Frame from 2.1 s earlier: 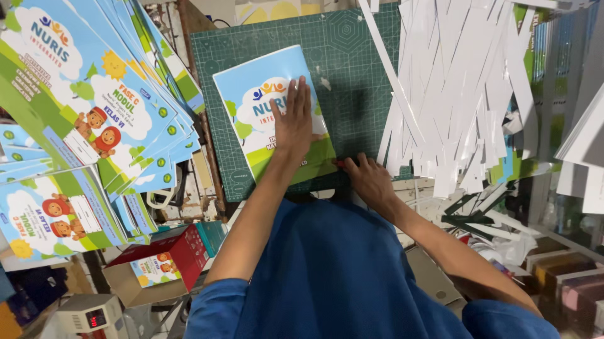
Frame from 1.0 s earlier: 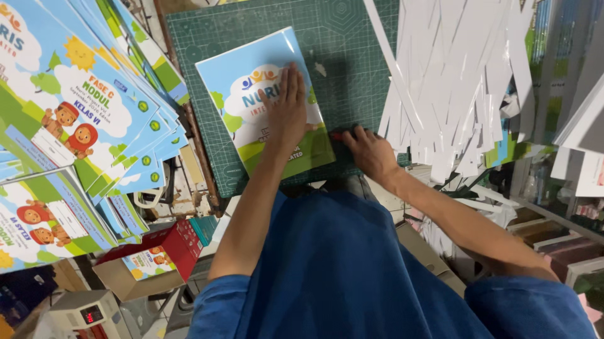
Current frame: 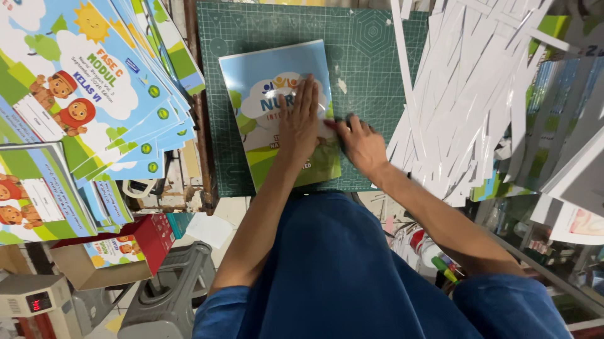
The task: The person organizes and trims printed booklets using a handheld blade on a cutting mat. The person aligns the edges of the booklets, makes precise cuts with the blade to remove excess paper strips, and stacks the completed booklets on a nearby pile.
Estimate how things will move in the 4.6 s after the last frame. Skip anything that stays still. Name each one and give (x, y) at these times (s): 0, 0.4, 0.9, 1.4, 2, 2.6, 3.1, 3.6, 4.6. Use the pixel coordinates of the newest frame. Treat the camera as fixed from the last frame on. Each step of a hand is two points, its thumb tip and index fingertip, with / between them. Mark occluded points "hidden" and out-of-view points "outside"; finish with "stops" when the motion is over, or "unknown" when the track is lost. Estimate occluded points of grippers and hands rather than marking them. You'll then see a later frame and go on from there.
blue and green printed booklet: (281, 115) (283, 116) (282, 116) (280, 118) (280, 118) (277, 120) (276, 119) (276, 118) (340, 223)
red utility knife: (347, 128) (341, 96) (337, 66) (336, 42) (334, 24) (338, 108) (350, 158) (354, 181) (421, 190)
left hand: (315, 133)/(314, 83) (323, 139)/(313, 87) (322, 143)/(312, 84) (321, 141)/(308, 83) (322, 142)/(307, 84) (303, 115)/(306, 84) (300, 118)/(303, 84) (303, 116)/(303, 83) (283, 272)/(295, 253)
right hand: (348, 135)/(342, 125) (336, 104)/(337, 86) (332, 76)/(331, 62) (325, 49)/(333, 38) (326, 23)/(331, 15) (328, 114)/(322, 97) (351, 169)/(334, 156) (346, 190)/(340, 178) (395, 201)/(410, 169)

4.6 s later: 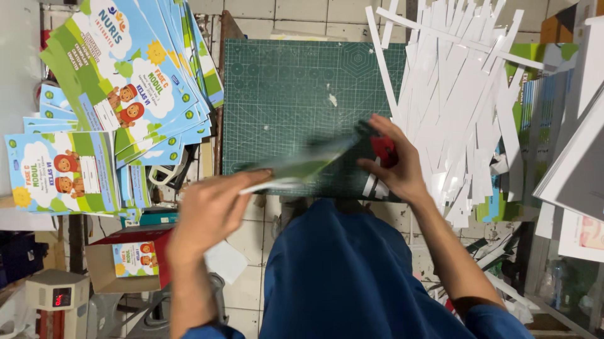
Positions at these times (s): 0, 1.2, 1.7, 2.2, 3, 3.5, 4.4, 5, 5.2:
blue and green printed booklet: (307, 165) (298, 122) (296, 125) (294, 123) (294, 123) (294, 125) (287, 117) stops
red utility knife: (384, 151) (363, 180) (358, 129) (358, 124) (345, 72) (342, 56) (342, 150) (340, 173) (341, 176)
left hand: (250, 193)/(263, 176) (341, 166)/(320, 126) (339, 167)/(319, 128) (341, 165)/(318, 126) (339, 166)/(318, 126) (338, 164)/(317, 125) (312, 151)/(295, 127) stops
right hand: (363, 162)/(373, 129) (354, 188)/(352, 170) (349, 132)/(347, 122) (349, 127)/(349, 120) (336, 78)/(338, 68) (333, 59)/(339, 52) (338, 155)/(319, 141) (337, 183)/(322, 166) (337, 184)/(323, 168)

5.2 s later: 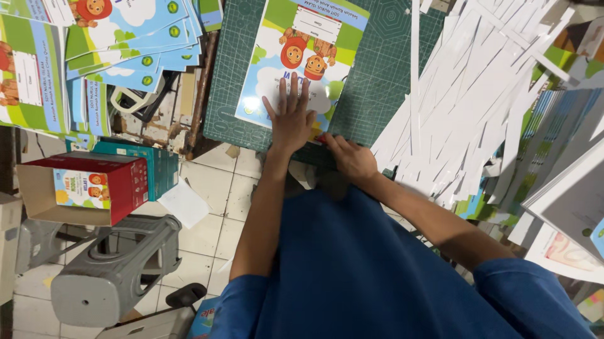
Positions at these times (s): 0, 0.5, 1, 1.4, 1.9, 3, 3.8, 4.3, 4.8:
blue and green printed booklet: (302, 68) (303, 67) (312, 58) (299, 89) (52, 78) outside stops
red utility knife: (340, 145) (346, 153) (402, 111) stops
blue and green printed booklet: (92, 9) (92, 9) (92, 9) (92, 9) (92, 9) outside (310, 143) (325, 111) (305, 81)
left hand: (315, 111)/(305, 80) (317, 113)/(306, 81) (329, 109)/(317, 78) (319, 138)/(331, 102) (12, 126)/(1, 112) (185, 39)/outside (89, 57)/(92, 42) (259, 130)/(230, 91) (253, 93)/(241, 68)
right hand: (337, 154)/(326, 134) (337, 157)/(332, 143) (334, 120)/(349, 111) (358, 114)/(361, 99) (271, 116)/(273, 84) (344, 153)/(352, 140) (382, 150)/(395, 124) (412, 140)/(393, 130) (310, 123)/(304, 92)

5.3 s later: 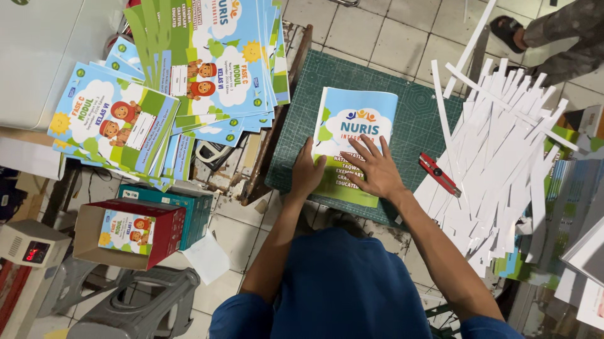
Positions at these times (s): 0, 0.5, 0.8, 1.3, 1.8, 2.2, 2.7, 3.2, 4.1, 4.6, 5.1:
red utility knife: (440, 175) (440, 175) (440, 175) (440, 175) (440, 175) (440, 175) (440, 175) (440, 175) (440, 175) (436, 173) (393, 196)
blue and green printed booklet: (355, 146) (353, 145) (354, 145) (356, 142) (348, 136) (352, 132) (355, 127) (357, 130) (366, 138) (361, 134) (356, 134)
left hand: (324, 157)/(309, 137) (324, 158)/(308, 136) (327, 155)/(308, 133) (341, 180)/(334, 143) (345, 188)/(332, 151) (348, 190)/(331, 148) (349, 191)/(333, 148) (350, 187)/(334, 147) (371, 179)/(375, 143) (368, 187)/(373, 140) (365, 183)/(375, 138)
right hand: (348, 177)/(343, 154) (345, 176)/(340, 154) (346, 177)/(340, 153) (348, 177)/(340, 151) (335, 154)/(349, 128) (345, 115)/(374, 88) (350, 117)/(378, 87) (345, 156)/(366, 130) (350, 194)/(354, 181) (430, 177)/(449, 162) (392, 192)/(393, 187)

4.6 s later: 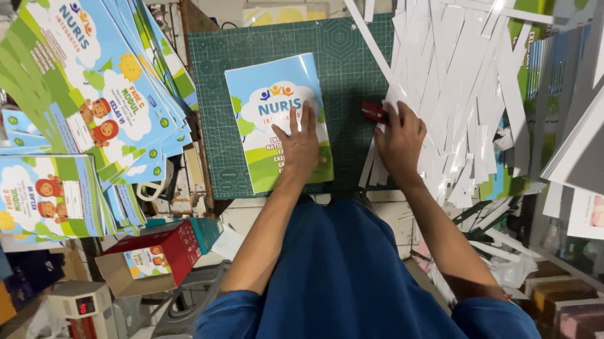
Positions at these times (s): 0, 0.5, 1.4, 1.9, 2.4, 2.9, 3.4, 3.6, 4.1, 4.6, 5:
red utility knife: (389, 116) (355, 156) (333, 103) (333, 95) (314, 56) (329, 116) (321, 114) (327, 130) (337, 164) (342, 180) (350, 156)
blue and green printed booklet: (279, 122) (280, 123) (280, 127) (282, 127) (278, 130) (274, 132) (270, 136) (271, 136) (272, 138) (272, 135) (283, 131)
left hand: (325, 160)/(308, 110) (321, 157)/(309, 107) (324, 162)/(300, 115) (319, 147)/(300, 114) (323, 158)/(301, 115) (301, 141)/(292, 117) (290, 157)/(266, 143) (289, 157)/(267, 144) (291, 155)/(268, 142) (291, 152)/(268, 141) (320, 182)/(292, 148)
right hand: (377, 131)/(389, 107) (346, 160)/(346, 154) (325, 111)/(325, 105) (325, 106)/(325, 101) (309, 65)/(309, 58) (319, 124)/(314, 116) (312, 123)/(308, 118) (319, 139)/(316, 131) (333, 174)/(325, 163) (340, 190)/(332, 180) (336, 168)/(343, 164)

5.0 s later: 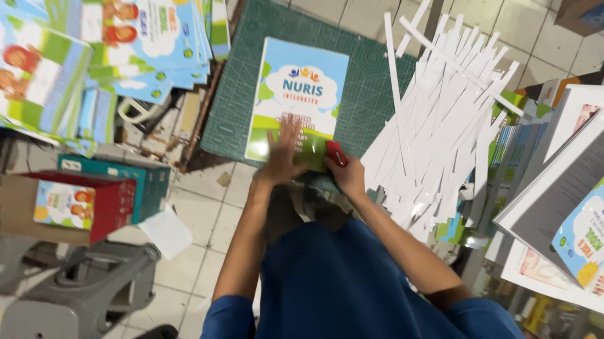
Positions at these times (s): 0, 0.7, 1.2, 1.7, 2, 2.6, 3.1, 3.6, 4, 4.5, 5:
red utility knife: (340, 158) (368, 155) (326, 146) (327, 151) (322, 117) (321, 81) (312, 48) (310, 29) (317, 36) (312, 112) (307, 161)
blue and green printed booklet: (297, 104) (264, 153) (263, 105) (265, 99) (265, 97) (266, 104) (265, 104) (267, 105) (261, 85) (264, 83) (263, 79)
left hand: (309, 166)/(298, 123) (225, 132)/(214, 97) (303, 143)/(294, 106) (305, 145)/(279, 97) (304, 147)/(280, 97) (304, 150)/(279, 99) (304, 150)/(280, 100) (304, 150)/(278, 102) (291, 127)/(283, 89) (284, 124)/(282, 91) (302, 124)/(280, 84)
right hand: (327, 159)/(333, 160) (346, 161)/(352, 149) (312, 148)/(324, 144) (320, 153)/(324, 149) (318, 122)/(319, 116) (314, 88)/(316, 80) (305, 55)/(310, 50) (302, 36)/(308, 26) (310, 41)/(307, 27) (306, 118)/(300, 103) (303, 169)/(288, 157)

